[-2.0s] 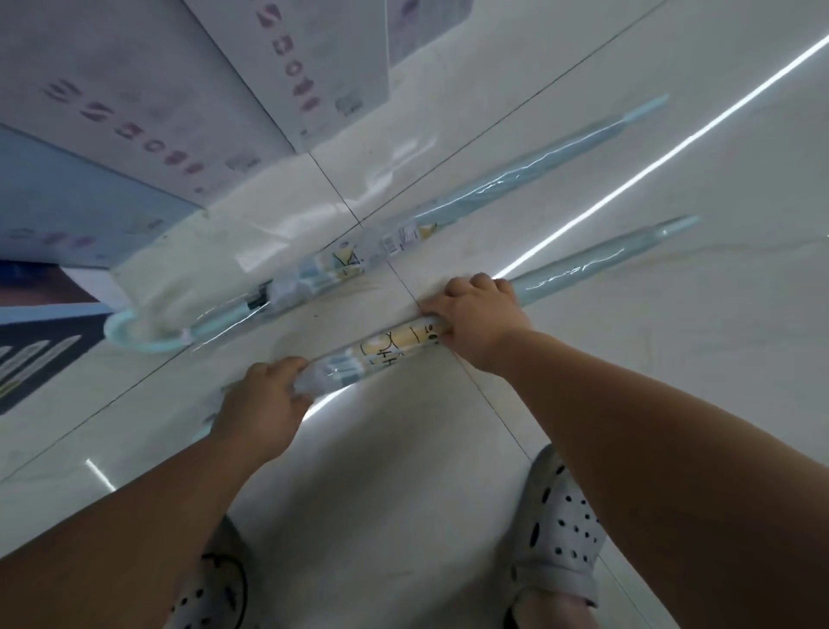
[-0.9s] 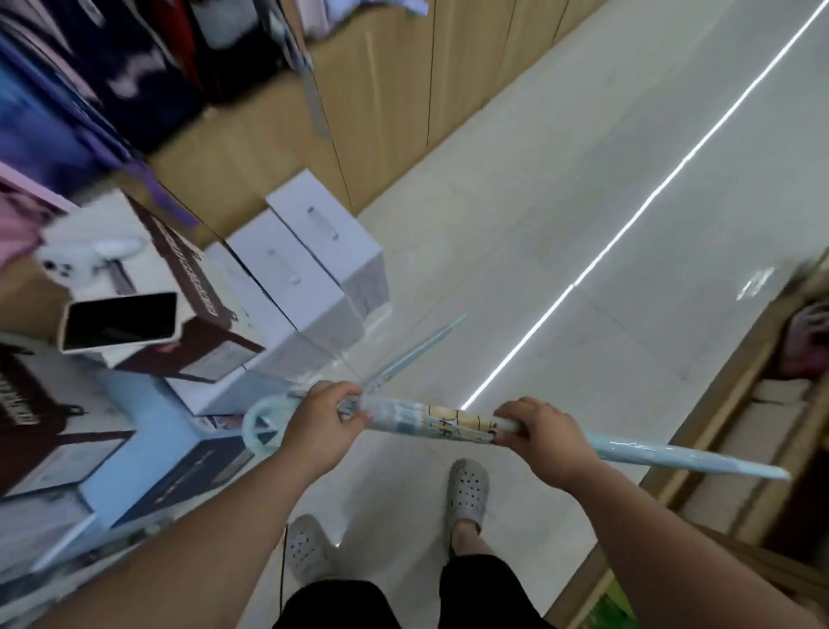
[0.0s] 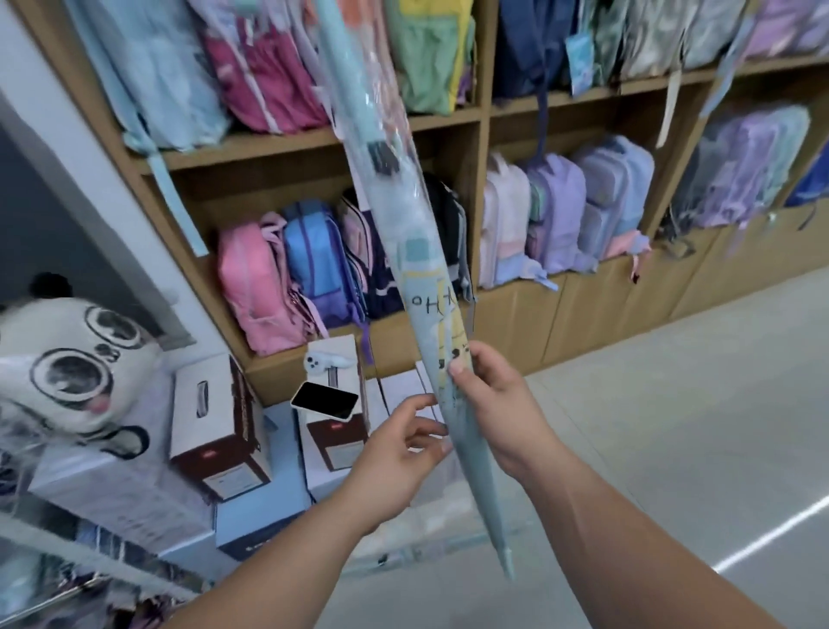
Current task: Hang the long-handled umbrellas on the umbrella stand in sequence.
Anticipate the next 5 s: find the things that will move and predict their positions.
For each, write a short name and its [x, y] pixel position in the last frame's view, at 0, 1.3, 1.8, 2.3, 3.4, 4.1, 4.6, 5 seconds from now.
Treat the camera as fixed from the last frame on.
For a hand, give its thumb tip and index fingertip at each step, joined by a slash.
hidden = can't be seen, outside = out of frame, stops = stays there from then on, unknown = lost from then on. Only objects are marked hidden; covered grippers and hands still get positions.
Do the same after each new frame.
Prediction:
mint long-handled umbrella in plastic sleeve: [444, 340] outside outside outside outside outside outside outside
left hand: [447, 439]/[443, 400] outside outside outside outside outside outside outside
right hand: [452, 365]/[443, 362] outside outside outside outside outside outside outside

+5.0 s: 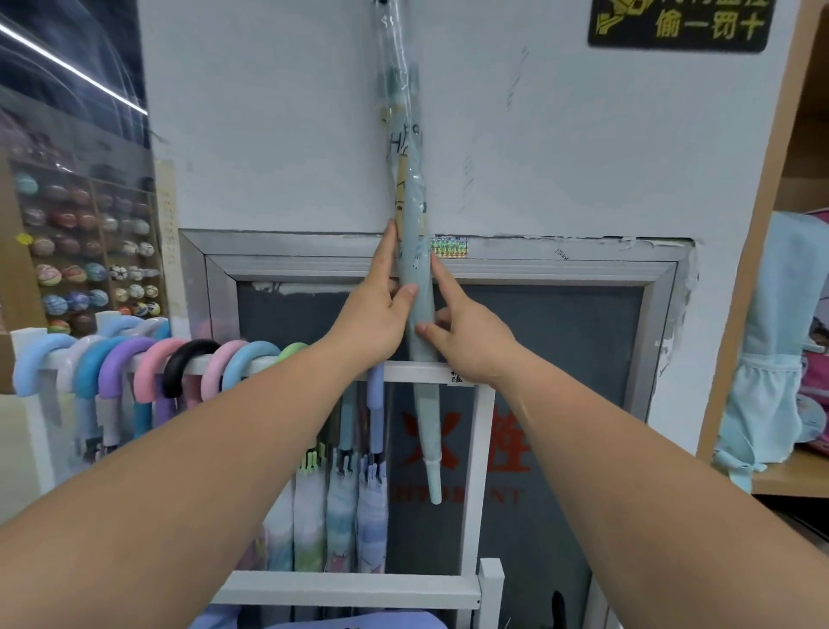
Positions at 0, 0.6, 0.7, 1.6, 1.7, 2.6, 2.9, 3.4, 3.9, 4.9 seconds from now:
mint long-handled umbrella in plastic sleeve: [411, 208] [418, 261] [425, 267] [416, 349] [416, 353] [408, 443] [405, 455] [414, 466] [422, 479] [381, 573]
left hand: [415, 280]/[391, 216] [419, 330]/[403, 243] [422, 325]/[414, 248] [421, 322]/[420, 260] [423, 311]/[421, 259] [410, 312]/[416, 280] [414, 335]/[422, 293] [408, 349]/[424, 300] [416, 357]/[433, 312] [372, 403]/[372, 346]
right hand: [419, 320]/[433, 244] [421, 306]/[441, 241] [422, 310]/[450, 240] [431, 279]/[443, 240] [428, 291]/[437, 254] [422, 325]/[426, 305] [473, 194]/[462, 188] [434, 210]/[437, 169] [438, 234]/[437, 193] [397, 408]/[391, 353]

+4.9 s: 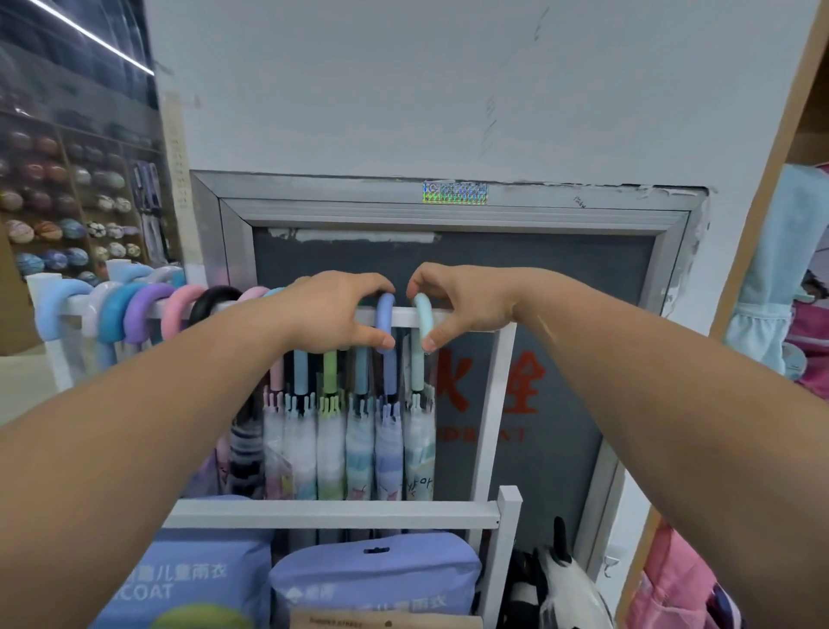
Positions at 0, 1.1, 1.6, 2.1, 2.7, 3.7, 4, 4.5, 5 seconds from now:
mint long-handled umbrella in plastic sleeve: [418, 490] [458, 471] stops
left hand: [398, 344]/[393, 292] [799, 593]/[755, 467] outside outside outside outside outside outside outside
right hand: [422, 350]/[412, 299] outside unknown

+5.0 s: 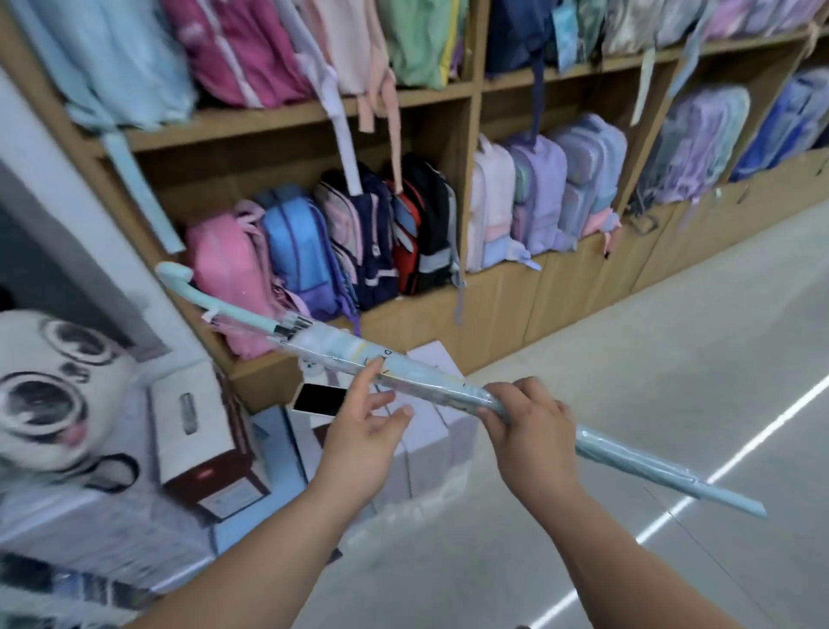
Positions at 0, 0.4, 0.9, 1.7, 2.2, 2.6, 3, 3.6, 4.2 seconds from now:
mint long-handled umbrella in plastic sleeve: [447, 390] [155, 372] outside outside hidden hidden hidden hidden outside
left hand: [408, 402]/[385, 353] [147, 402]/[75, 345] outside outside outside unknown
right hand: [483, 411]/[483, 401] [213, 427]/[198, 388] [11, 411]/outside outside outside outside unknown

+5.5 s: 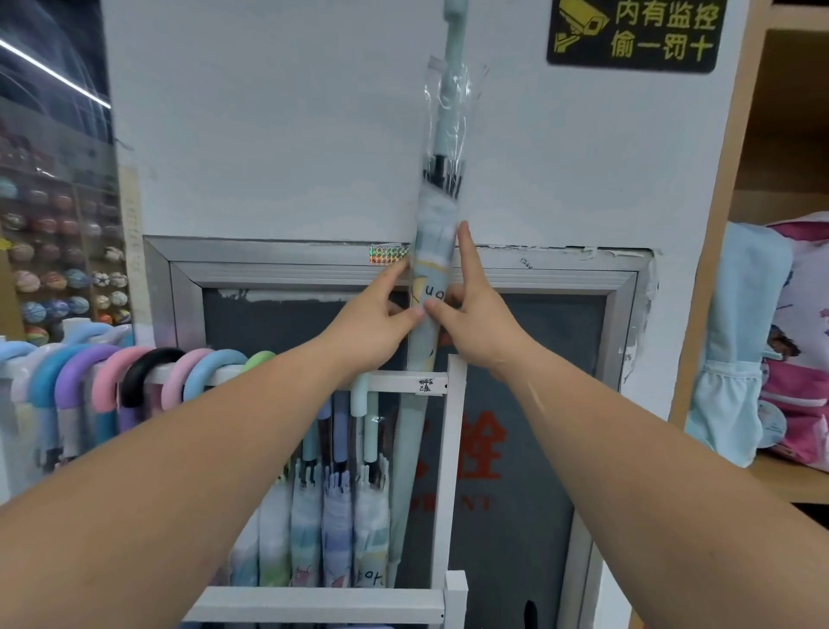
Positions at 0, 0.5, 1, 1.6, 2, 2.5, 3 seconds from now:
mint long-handled umbrella in plastic sleeve: [422, 344] [417, 409] [419, 470] [417, 478] [411, 521] [415, 571] [419, 581]
left hand: [422, 302]/[415, 249] [424, 317]/[418, 259] [420, 332]/[435, 296] [421, 343]/[436, 310] [405, 354]/[405, 332] [374, 419]/[377, 342] [385, 425]/[374, 336]
right hand: [424, 296]/[468, 215] [429, 300]/[443, 246] [426, 320]/[426, 305] [440, 224]/[437, 195] [422, 294]/[425, 259] [413, 396]/[416, 354] [417, 408]/[417, 346]

